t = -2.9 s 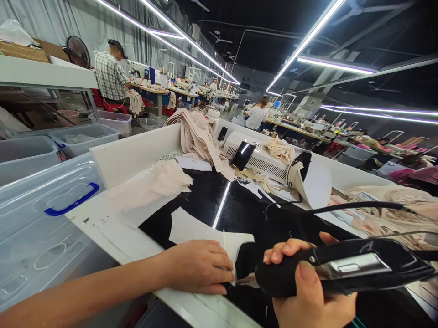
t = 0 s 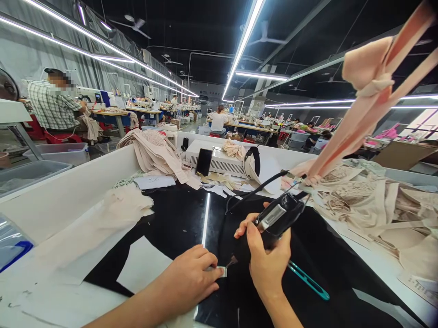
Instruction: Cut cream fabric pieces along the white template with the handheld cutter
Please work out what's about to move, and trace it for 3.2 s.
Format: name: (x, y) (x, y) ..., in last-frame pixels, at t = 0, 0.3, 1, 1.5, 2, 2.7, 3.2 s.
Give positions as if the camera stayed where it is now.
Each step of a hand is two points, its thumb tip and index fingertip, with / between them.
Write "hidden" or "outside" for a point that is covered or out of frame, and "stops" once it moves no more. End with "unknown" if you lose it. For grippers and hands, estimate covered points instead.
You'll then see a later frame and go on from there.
black handheld electric cutter: (274, 220) (279, 225) (282, 237) (279, 232) (264, 228) (276, 237) (284, 238)
left hand: (218, 288)/(225, 276) (217, 286)/(224, 274) (205, 286)/(213, 282) stops
right hand: (248, 219)/(261, 211) (250, 223)/(269, 208) (254, 231)/(274, 215) (253, 225)/(272, 212) (242, 221)/(261, 206) (251, 229)/(269, 215) (255, 230)/(275, 216)

